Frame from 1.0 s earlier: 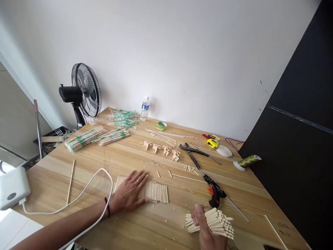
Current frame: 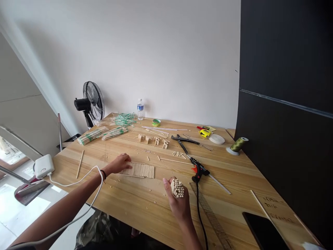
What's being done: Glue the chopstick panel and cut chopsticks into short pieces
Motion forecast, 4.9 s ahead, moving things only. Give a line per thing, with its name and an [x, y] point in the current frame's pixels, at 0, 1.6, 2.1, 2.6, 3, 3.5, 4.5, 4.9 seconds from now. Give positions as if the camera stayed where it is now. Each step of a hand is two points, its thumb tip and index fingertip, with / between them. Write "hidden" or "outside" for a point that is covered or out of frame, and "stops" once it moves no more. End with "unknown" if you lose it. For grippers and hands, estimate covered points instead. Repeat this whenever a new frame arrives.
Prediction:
glued chopstick panel: [135, 169] [132, 186] [133, 186] [130, 183] [133, 184] [132, 183] [136, 184] [156, 183]
bundle of unwrapped chopsticks: [177, 188] [164, 159] [129, 149] [124, 143] stops
left hand: [132, 165]/[131, 161] [129, 166]/[127, 173] [129, 166]/[127, 172] [128, 163]/[126, 167] [128, 164]/[127, 169] [129, 162]/[128, 166] [126, 156]/[125, 159] [132, 162]/[138, 161]
right hand: [162, 180]/[170, 192] [154, 159]/[159, 165] [128, 149]/[128, 147] [122, 145]/[124, 142] [141, 149]/[139, 150] [136, 179]/[140, 167] [147, 193]/[146, 172] [152, 188]/[160, 174]

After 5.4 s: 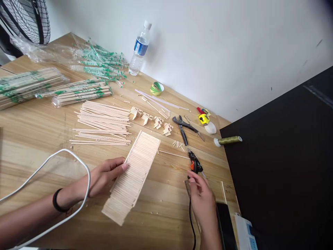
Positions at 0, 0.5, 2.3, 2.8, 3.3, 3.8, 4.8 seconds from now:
glued chopstick panel: [133, 176] [126, 176] [126, 172] [126, 172] [121, 175] stops
black and orange glue gun: [195, 164] [197, 167] hidden [169, 185] [168, 187] [168, 187] [166, 190]
left hand: [130, 164]/[130, 176] [126, 162]/[126, 174] [123, 190]/[139, 169] [124, 180]/[138, 168] [117, 169]/[126, 167] stops
right hand: [191, 178]/[187, 173] [194, 174]/[202, 168] unknown

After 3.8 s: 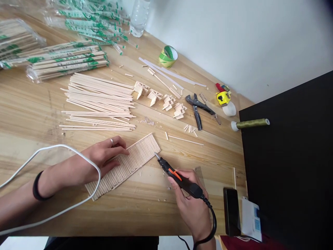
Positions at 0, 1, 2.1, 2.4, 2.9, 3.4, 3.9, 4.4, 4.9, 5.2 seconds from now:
black and orange glue gun: [180, 178] [177, 181] [176, 184] [176, 184] [175, 183] [175, 183] [174, 183] [173, 185] [176, 189] [174, 183]
left hand: [119, 158]/[130, 156] [119, 158]/[132, 156] [120, 158]/[132, 156] [121, 157]/[133, 156] [119, 157]/[133, 155] [119, 156]/[132, 155] [120, 157]/[132, 154] [120, 157]/[133, 155] [121, 158]/[132, 154] [124, 163]/[133, 149]
right hand: [172, 177]/[174, 174] [170, 180]/[171, 176] [168, 183]/[170, 180] [169, 183]/[170, 180] [168, 183]/[169, 179] [168, 183]/[169, 178] [168, 184]/[168, 179] [164, 186]/[164, 181] [167, 186]/[169, 181] [167, 182]/[172, 178]

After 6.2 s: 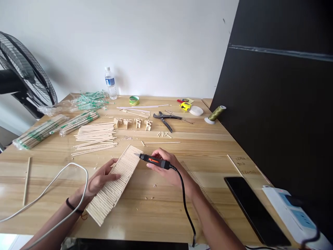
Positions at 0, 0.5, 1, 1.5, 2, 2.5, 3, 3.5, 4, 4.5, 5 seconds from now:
glued chopstick panel: [116, 183] [124, 171] [126, 168] [127, 168] [132, 164] stops
black and orange glue gun: [155, 161] [161, 150] [161, 153] stops
left hand: [123, 175]/[125, 164] [129, 160]/[133, 154] [128, 160]/[134, 146] [128, 160]/[135, 145] [130, 160]/[136, 146] [130, 160]/[137, 146] [127, 161]/[134, 148] [130, 160]/[137, 147] stops
right hand: [149, 163]/[153, 160] [152, 148]/[162, 151] [155, 155]/[159, 153] [156, 153]/[160, 154] [159, 153]/[163, 156] stops

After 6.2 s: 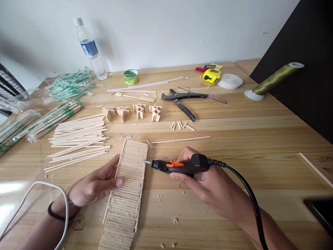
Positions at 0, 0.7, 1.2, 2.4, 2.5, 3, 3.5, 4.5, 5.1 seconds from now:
black and orange glue gun: [180, 166] [179, 166] [178, 166] [180, 167] [180, 167] [181, 167] [180, 168] [175, 176] [181, 165]
right hand: [174, 169]/[185, 174] [173, 170]/[185, 172] [173, 170]/[185, 173] [174, 171]/[186, 175] [174, 171]/[186, 175] [174, 172]/[185, 175] [173, 172]/[186, 175] [170, 180]/[179, 183] [172, 169]/[179, 168]

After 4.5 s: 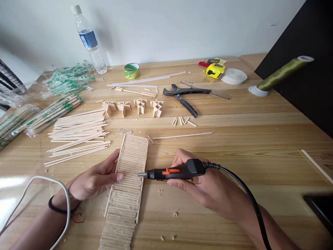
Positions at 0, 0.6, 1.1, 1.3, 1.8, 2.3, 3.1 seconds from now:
black and orange glue gun: [176, 172] [183, 160] [182, 162] [179, 167] [181, 162] [180, 167] [180, 169]
right hand: [171, 175]/[180, 178] [173, 164]/[181, 163] [174, 166]/[184, 170] [173, 171]/[182, 172] [173, 166]/[181, 166] [175, 171]/[185, 174] [174, 174]/[188, 183]

